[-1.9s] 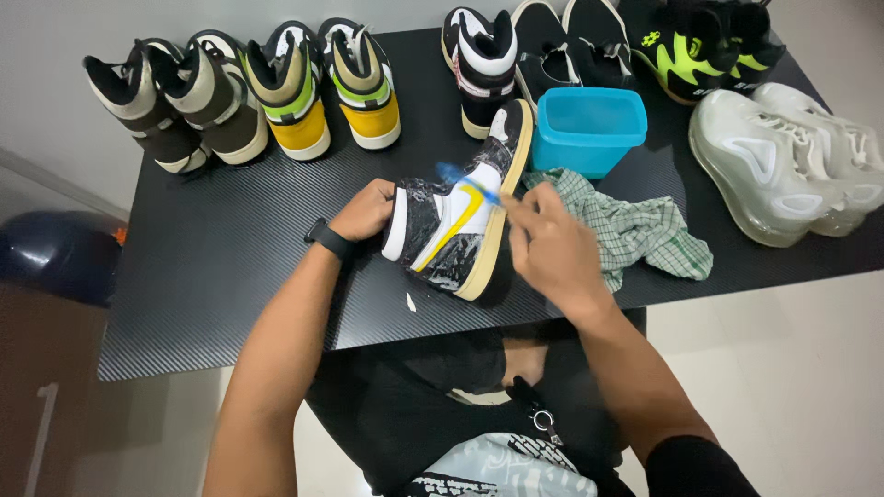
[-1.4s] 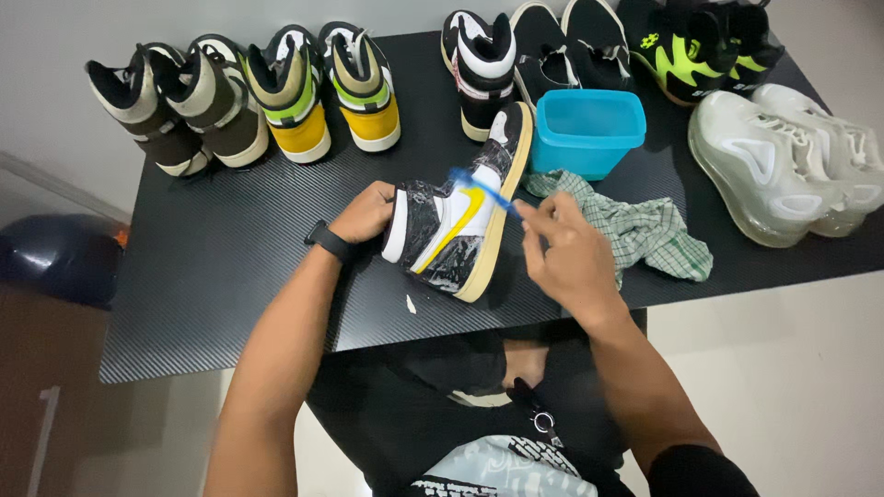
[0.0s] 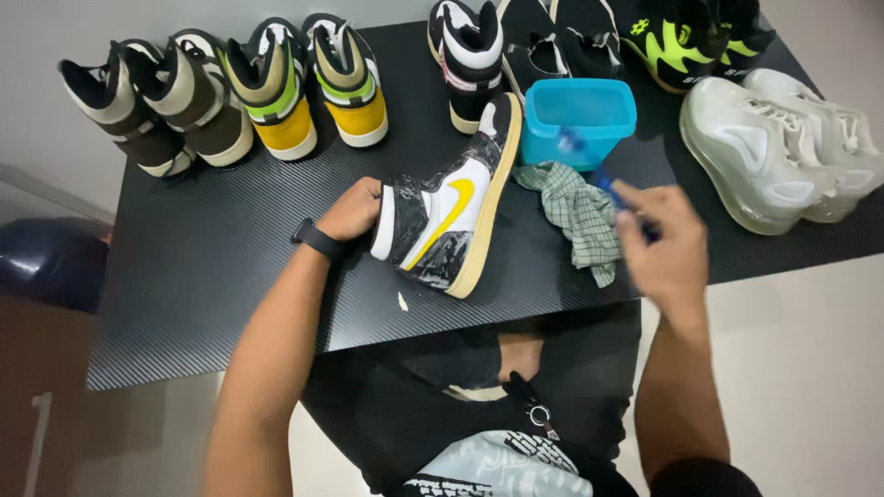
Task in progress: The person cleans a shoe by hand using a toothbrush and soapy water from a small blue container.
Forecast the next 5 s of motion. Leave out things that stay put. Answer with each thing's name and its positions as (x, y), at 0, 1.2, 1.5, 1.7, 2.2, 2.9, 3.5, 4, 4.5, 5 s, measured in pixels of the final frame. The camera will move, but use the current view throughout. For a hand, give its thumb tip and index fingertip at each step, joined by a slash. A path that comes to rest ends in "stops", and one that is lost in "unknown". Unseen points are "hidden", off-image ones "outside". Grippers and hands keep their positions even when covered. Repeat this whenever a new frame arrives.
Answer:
blue toothbrush: (605, 184) (621, 138) (618, 137) (602, 144) (474, 241) (436, 196) (437, 223) (429, 246) (438, 234) (445, 266)
left hand: (418, 201)/(408, 219) (404, 215)/(411, 223) (416, 205)/(410, 219) stops
right hand: (620, 222)/(615, 193) (637, 167)/(631, 143) (635, 175)/(628, 149) (625, 183)/(614, 158) (520, 264)/(497, 251) (484, 210)/(456, 204) (482, 242)/(457, 232) (475, 265)/(447, 247) (482, 248)/(458, 241) (486, 279)/(462, 265)

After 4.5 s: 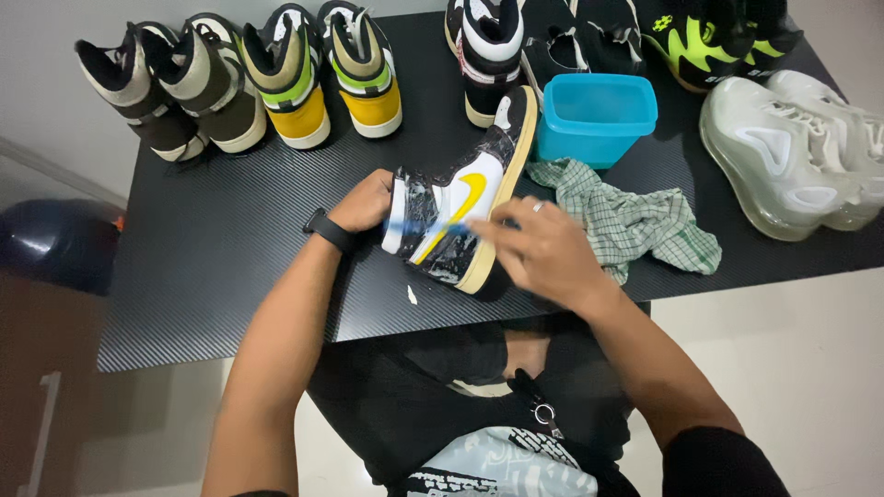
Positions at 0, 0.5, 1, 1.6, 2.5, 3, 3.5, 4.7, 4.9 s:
blue toothbrush: (450, 228) (457, 260) (470, 264) (506, 254) (537, 181) (510, 166) (489, 195) (520, 203) (504, 230)
right hand: (494, 243)/(471, 236) (498, 275)/(474, 260) (517, 279)/(490, 265) (556, 272)/(529, 261) (574, 221)/(556, 200) (550, 194)/(528, 178) (530, 218)/(508, 208) (562, 247)/(537, 225) (552, 260)/(524, 243)

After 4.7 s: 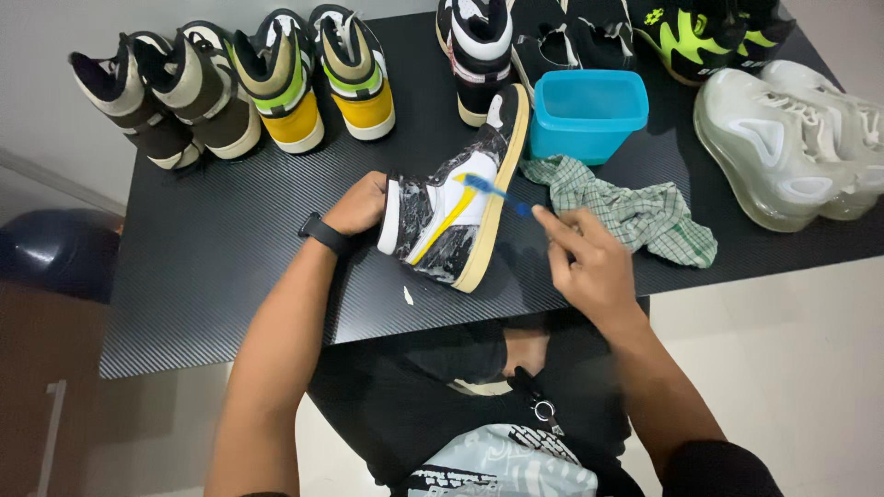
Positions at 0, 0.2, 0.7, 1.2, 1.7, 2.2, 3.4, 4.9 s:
blue toothbrush: (514, 203) (499, 230) (485, 220) (477, 216) (468, 262) (509, 220) (526, 172) (544, 158)
right hand: (557, 245)/(531, 224) (547, 259)/(519, 242) (535, 242)/(502, 229) (528, 242)/(496, 229) (515, 277)/(483, 265) (555, 248)/(526, 231) (568, 207)/(547, 192) (589, 192)/(566, 173)

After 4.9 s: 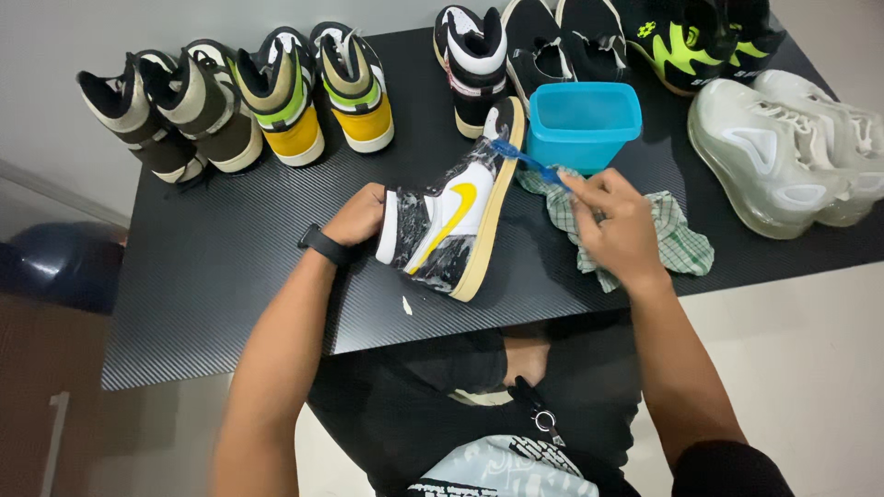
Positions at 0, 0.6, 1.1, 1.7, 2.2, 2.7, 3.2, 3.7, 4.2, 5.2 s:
blue toothbrush: (539, 168) (549, 173) (532, 170) (509, 147) (520, 155) (532, 170) (500, 171) (473, 214) (454, 216) (443, 275)
right hand: (583, 202)/(560, 183) (592, 210)/(572, 190) (575, 201)/(553, 185) (548, 166)/(532, 155) (562, 181)/(545, 165) (572, 215)/(555, 195) (541, 206)/(522, 186) (510, 242)/(492, 235) (489, 241)/(474, 238) (486, 292)/(462, 276)

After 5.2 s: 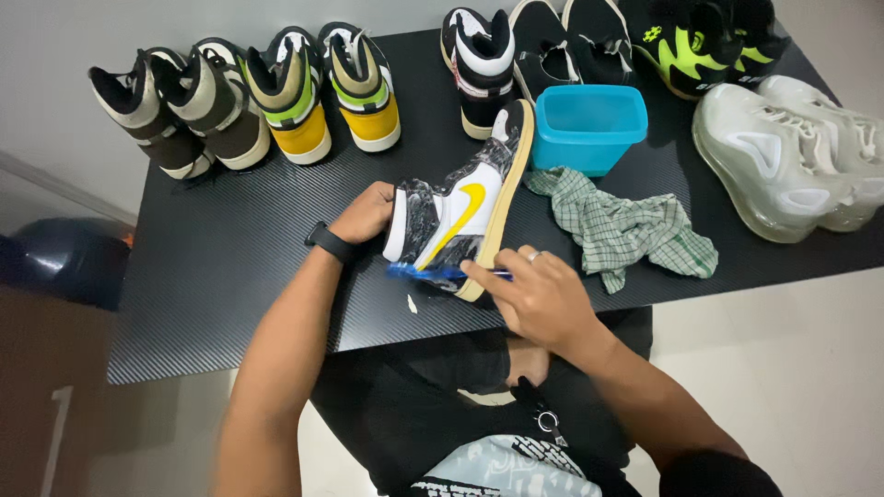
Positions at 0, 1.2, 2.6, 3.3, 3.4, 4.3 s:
blue toothbrush: (449, 273) (496, 221) (508, 226) (512, 201) (503, 214) (519, 225)
right hand: (492, 290)/(468, 275) (539, 256)/(515, 237) (545, 259)/(526, 240) (551, 235)/(526, 215) (542, 246)/(518, 229) (561, 251)/(536, 232)

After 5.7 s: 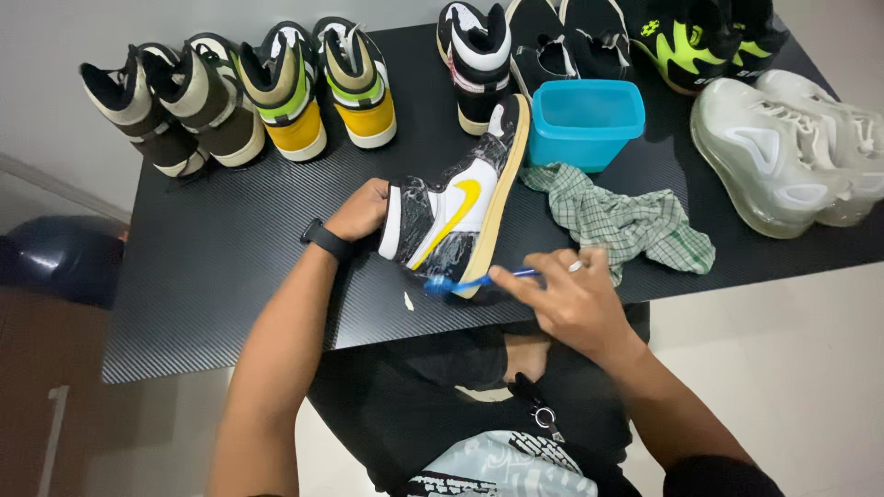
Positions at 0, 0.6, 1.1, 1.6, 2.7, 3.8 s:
black and white high-top sneaker with yellow swoosh: (456, 211) (457, 211) (456, 212) (453, 210) (453, 211) (441, 201)
blue toothbrush: (483, 280) (501, 274) (494, 263) (498, 246) (521, 208) (504, 216)
left hand: (425, 202)/(417, 216) (424, 200)/(420, 215) (427, 203)/(413, 222) (420, 211)/(419, 220) (416, 200)/(416, 212) (390, 176)/(399, 182)
right hand: (528, 286)/(489, 279) (561, 277)/(517, 271) (545, 271)/(507, 264) (538, 252)/(511, 247) (554, 234)/(535, 215) (538, 246)/(517, 226)

